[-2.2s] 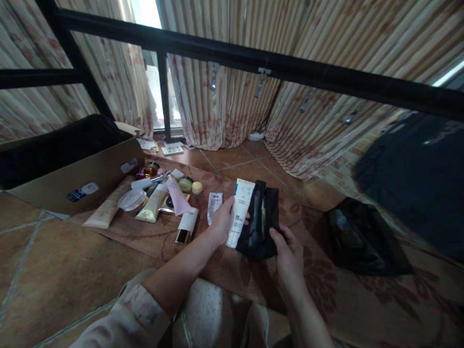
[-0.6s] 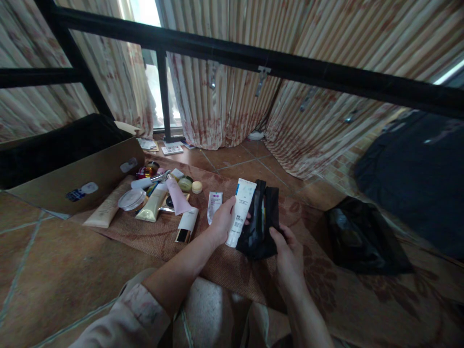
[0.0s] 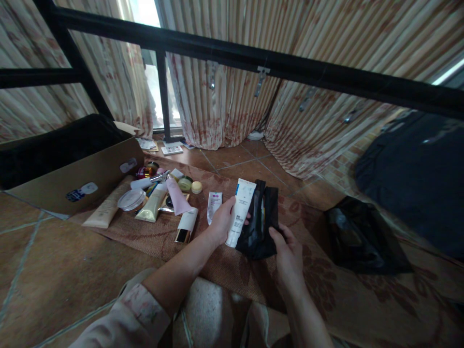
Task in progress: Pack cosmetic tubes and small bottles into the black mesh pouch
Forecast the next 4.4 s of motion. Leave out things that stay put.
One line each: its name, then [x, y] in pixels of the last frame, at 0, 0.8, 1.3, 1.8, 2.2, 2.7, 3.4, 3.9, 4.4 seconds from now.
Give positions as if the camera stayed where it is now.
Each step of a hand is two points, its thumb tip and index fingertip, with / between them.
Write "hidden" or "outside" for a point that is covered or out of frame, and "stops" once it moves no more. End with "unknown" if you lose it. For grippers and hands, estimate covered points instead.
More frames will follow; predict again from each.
white cosmetic tube with blue band: [241, 212] [241, 212] [240, 212] [237, 211] [234, 213] [237, 209] [237, 202] [237, 198] [238, 197]
left hand: [236, 199]/[249, 206] [236, 199]/[249, 205] [236, 199]/[249, 204] [231, 197]/[244, 203] [233, 193]/[241, 207] [246, 212]/[245, 208] unknown

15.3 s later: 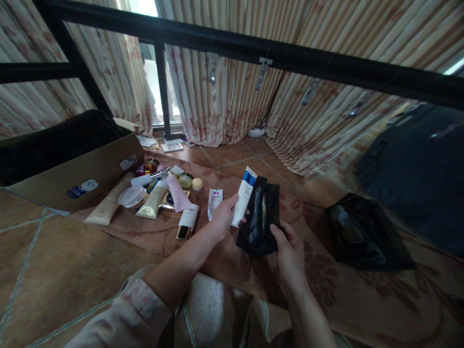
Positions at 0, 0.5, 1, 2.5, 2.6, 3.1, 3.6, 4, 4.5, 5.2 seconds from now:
left hand: [238, 195]/[248, 202] [238, 195]/[249, 203] [240, 197]/[248, 203] [245, 210]/[243, 207] stops

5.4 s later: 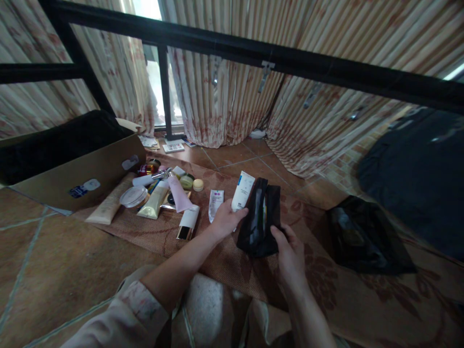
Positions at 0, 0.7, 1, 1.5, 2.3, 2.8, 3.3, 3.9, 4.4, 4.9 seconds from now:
white cosmetic tube with blue band: [241, 198] [240, 193] [244, 192] [235, 189] [243, 191] [242, 192] [239, 191] [245, 197] [245, 194] [278, 225]
black mesh pouch: [260, 220] [261, 220] [260, 219] [263, 219] [261, 217] [260, 218] [258, 218] [264, 226] [271, 228] [273, 230]
green and white packet: hidden hidden [262, 217] [262, 217] [259, 215] [255, 214] [259, 214] [260, 219] [268, 227] [268, 227]
left hand: [247, 210]/[245, 211] [251, 204]/[244, 205] [262, 207]/[251, 199] [240, 211]/[238, 199] [248, 215]/[247, 204] [246, 215]/[247, 201] [241, 214]/[243, 201] [243, 221]/[248, 206] [247, 201]/[247, 201] [285, 220]/[277, 216]
right hand: [273, 227]/[271, 222] [273, 226]/[271, 222] [270, 227]/[268, 221] [288, 239]/[288, 220] [247, 232]/[256, 232] [253, 235]/[260, 232] [260, 234]/[257, 236] [270, 237]/[267, 242] [281, 233]/[281, 223] [287, 229]/[281, 219]

